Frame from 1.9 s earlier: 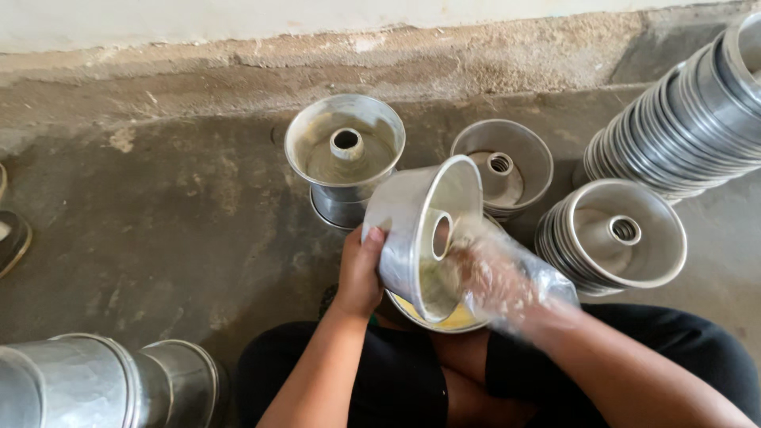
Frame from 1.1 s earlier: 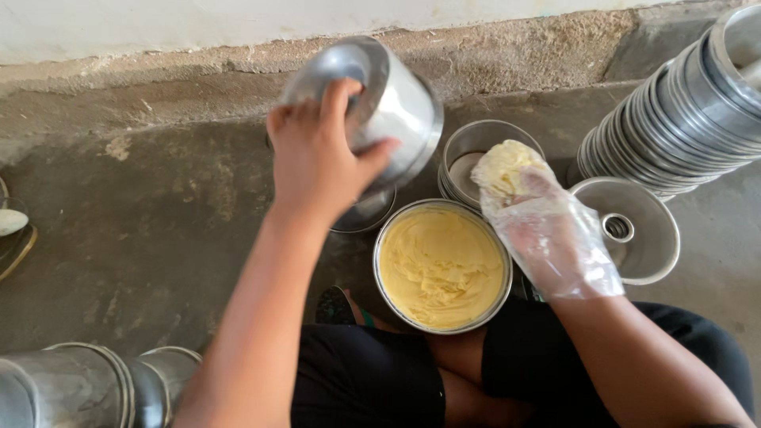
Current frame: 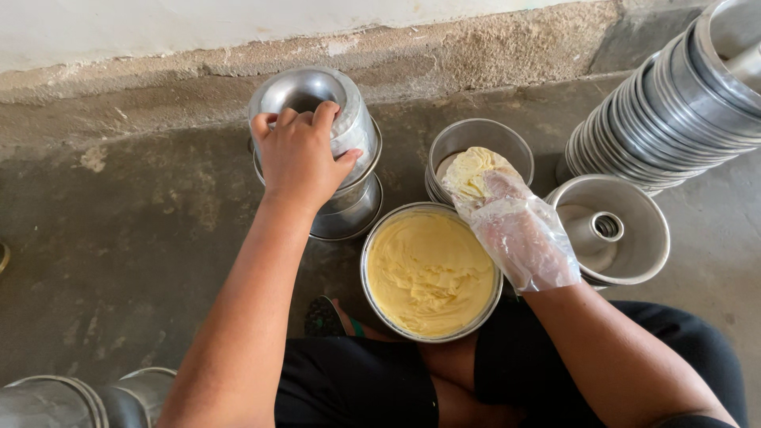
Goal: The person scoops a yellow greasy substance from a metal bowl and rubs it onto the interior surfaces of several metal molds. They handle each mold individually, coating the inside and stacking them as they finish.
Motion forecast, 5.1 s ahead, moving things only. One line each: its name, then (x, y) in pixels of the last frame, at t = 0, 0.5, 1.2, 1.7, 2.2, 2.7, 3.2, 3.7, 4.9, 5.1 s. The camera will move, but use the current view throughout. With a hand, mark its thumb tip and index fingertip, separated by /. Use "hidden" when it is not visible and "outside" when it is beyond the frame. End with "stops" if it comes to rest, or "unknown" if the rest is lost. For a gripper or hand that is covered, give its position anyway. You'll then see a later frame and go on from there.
aluminium tube cake mold: (482, 152) (482, 152) (476, 164) (500, 145) (423, 237) (422, 246) (406, 257) (385, 245) (404, 248) (412, 253)
yellow greasy wad: hidden hidden hidden hidden hidden hidden (428, 296) (497, 206) (436, 224) (410, 292)
left hand: (357, 153)/(334, 110) (351, 180)/(350, 172) (437, 169)/(422, 161) (461, 191)/(440, 194) (392, 247)/(394, 226) (391, 268)/(389, 237) (349, 250)/(373, 234) (344, 267)/(356, 239) (328, 246)/(365, 221) (341, 251)/(373, 229)

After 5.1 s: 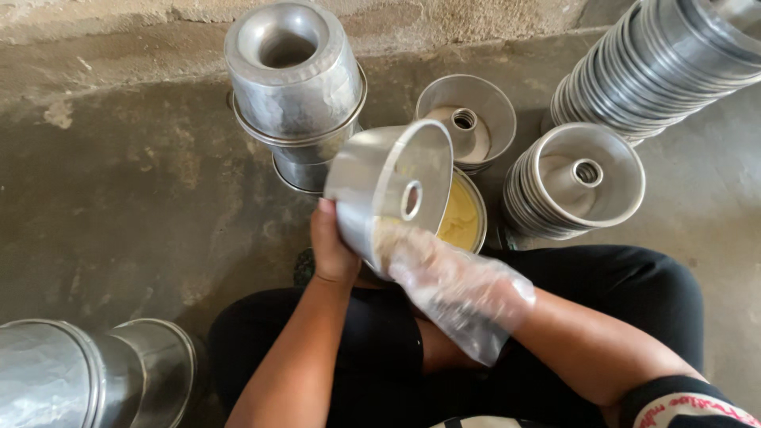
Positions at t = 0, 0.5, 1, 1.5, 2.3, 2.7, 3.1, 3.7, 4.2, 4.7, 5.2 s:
aluminium tube cake mold: (390, 194) (387, 161) (380, 188) (381, 194) (388, 196) (394, 199) (402, 205) (421, 212) (422, 222) (422, 208) (418, 203)
yellow greasy wad: (390, 238) (398, 199) (405, 162) (397, 238) (413, 167) (377, 238) (398, 187) hidden hidden hidden hidden
left hand: (320, 199)/(352, 180) (377, 209)/(374, 179) (327, 198)/(357, 179) (323, 191)/(352, 179) (334, 194)/(364, 183) (317, 193)/(360, 175) (338, 193)/(375, 185) (397, 208)/(402, 202) (374, 195)/(407, 205) (358, 194)/(408, 201) (368, 209)/(394, 190)
right hand: (389, 277)/(369, 239) (425, 235)/(395, 198) (399, 234)/(391, 203) (394, 257)/(382, 229) (417, 179)/(401, 165) (385, 254)/(368, 237) (399, 231)/(380, 219) (410, 225)/(398, 195) (414, 237)/(403, 215) (438, 199)/(413, 198) (423, 183)/(415, 157)

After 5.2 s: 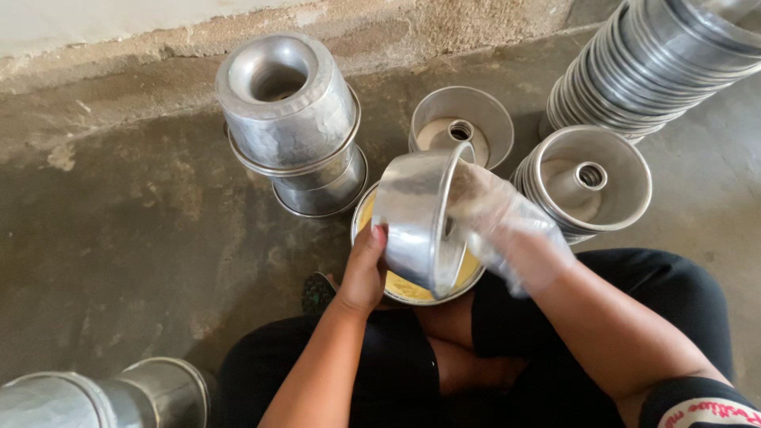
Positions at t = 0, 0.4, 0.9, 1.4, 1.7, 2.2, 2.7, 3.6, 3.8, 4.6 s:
aluminium tube cake mold: (423, 218) (404, 214) (403, 217) (391, 211) (409, 205) (389, 198) (389, 209) (401, 223) (402, 220) (373, 163)
yellow greasy wad: hidden (387, 257) (430, 209) (396, 260) (379, 241) (410, 236) (404, 256) (424, 216) (375, 270) (387, 181)
left hand: (373, 227)/(398, 204) (326, 215)/(367, 198) (320, 211)/(365, 193) (306, 213)/(348, 190) (325, 217)/(374, 194) (305, 218)/(354, 189) (317, 214)/(350, 194) (325, 212)/(365, 197) (317, 218)/(367, 196) (284, 213)/(315, 179)
right hand: (427, 197)/(417, 171) (396, 278)/(389, 271) (405, 249)/(384, 237) (406, 274)/(389, 265) (388, 285)/(370, 274) (411, 256)/(393, 251) (393, 260)/(373, 253) (407, 254)/(383, 245) (385, 290)/(364, 279) (409, 170)/(394, 161)

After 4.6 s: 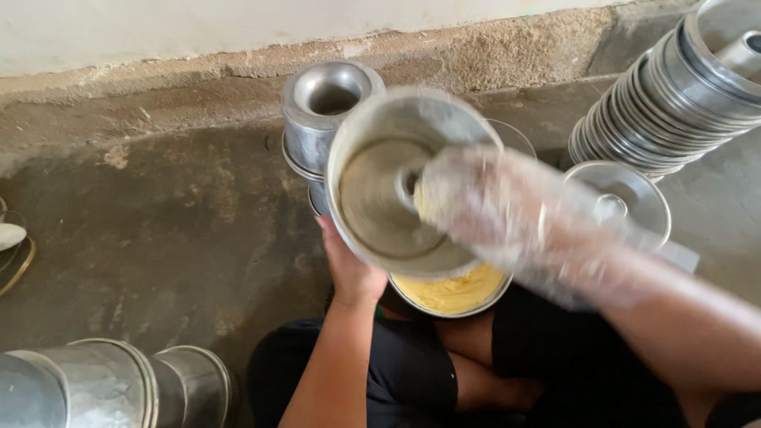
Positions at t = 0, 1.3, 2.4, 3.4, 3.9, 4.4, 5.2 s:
aluminium tube cake mold: (323, 113) (323, 113) (331, 157) (319, 161) (301, 165) (279, 181) (231, 233)
aluminium tube cake mold: (414, 182) (318, 73) (319, 76) (311, 80) (293, 83) (266, 96) (183, 147)
aluminium tube cake mold: (313, 181) (313, 181) (317, 193) (283, 203) (277, 211) (264, 222) (240, 264)
aluminium tube cake mold: (317, 202) (317, 202) (323, 210) (288, 223) (284, 230) (275, 240) (253, 277)
yellow greasy wad: (430, 196) (329, 28) hidden hidden hidden hidden hidden
left hand: (332, 220)/(359, 193) (319, 212)/(312, 206) (319, 208)/(311, 200) (349, 195)/(347, 179) (354, 198)/(353, 181) (355, 194)/(353, 179) (335, 187)/(310, 151)
right hand: (452, 187)/(437, 179) (361, 44)/(364, 41) (377, 153)/(377, 148) (351, 144)/(352, 140) (345, 147)/(347, 143) (336, 144)/(338, 139) (342, 191)/(344, 187)

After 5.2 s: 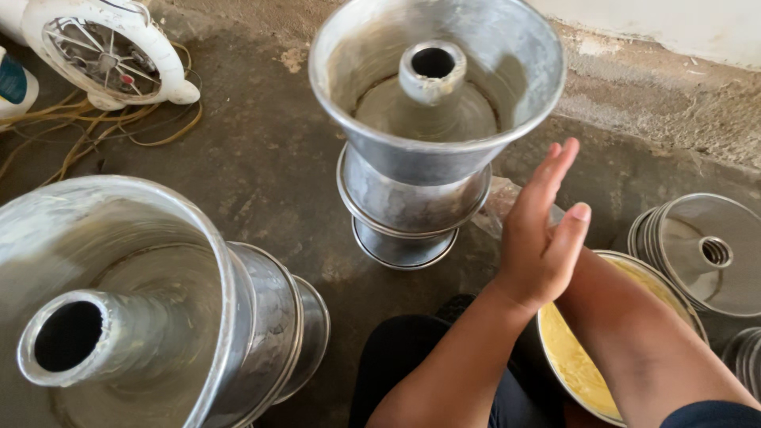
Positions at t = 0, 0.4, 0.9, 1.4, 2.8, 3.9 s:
aluminium tube cake mold: (414, 200) (377, 210) (345, 223) (334, 226) (346, 208) (346, 208)
aluminium tube cake mold: (435, 86) (382, 91) (333, 102) (310, 108) (288, 109) (288, 109)
aluminium tube cake mold: (716, 252) (716, 252) (716, 252) (716, 252) (716, 252) (546, 202)
aluminium tube cake mold: (408, 238) (377, 248) (350, 260) (340, 267) (346, 253) (346, 253)
aluminium tube cake mold: (405, 253) (377, 263) (355, 273) (346, 279) (361, 262) (361, 262)
yellow greasy wad: hidden hidden hidden hidden (702, 247) (639, 250)
left hand: (579, 209)/(567, 151) (545, 192)/(521, 138) (536, 187)/(511, 137) (537, 184)/(517, 139) (524, 188)/(532, 173) (496, 189)/(511, 189)
right hand: (501, 191)/(500, 186) (477, 225)/(474, 220) (459, 243)/(456, 239) (442, 237)/(438, 234) (704, 221)/(686, 217) (634, 264)/(632, 249)

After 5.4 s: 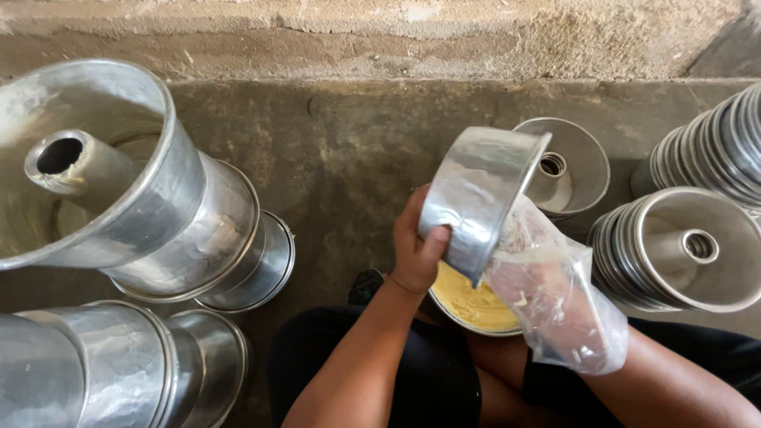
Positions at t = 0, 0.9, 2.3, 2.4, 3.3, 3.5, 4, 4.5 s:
aluminium tube cake mold: (484, 202) (451, 203) (473, 205) (486, 210) (461, 206) (470, 201) (466, 208) (461, 210)
yellow greasy wad: hidden (464, 248) hidden hidden (482, 254) stops
left hand: (444, 227)/(438, 188) (400, 204)/(416, 190) (419, 222)/(429, 196) (437, 225)/(441, 200) (419, 209)/(437, 199) (424, 220)/(439, 198) (391, 210)/(434, 192) (421, 217)/(439, 204)
right hand: (471, 241)/(460, 219) (459, 254)/(445, 233) (464, 247)/(452, 226) (469, 249)/(456, 219) (478, 259)/(465, 235) (477, 238)/(463, 212) (482, 261)/(469, 234) (475, 259)/(463, 230)

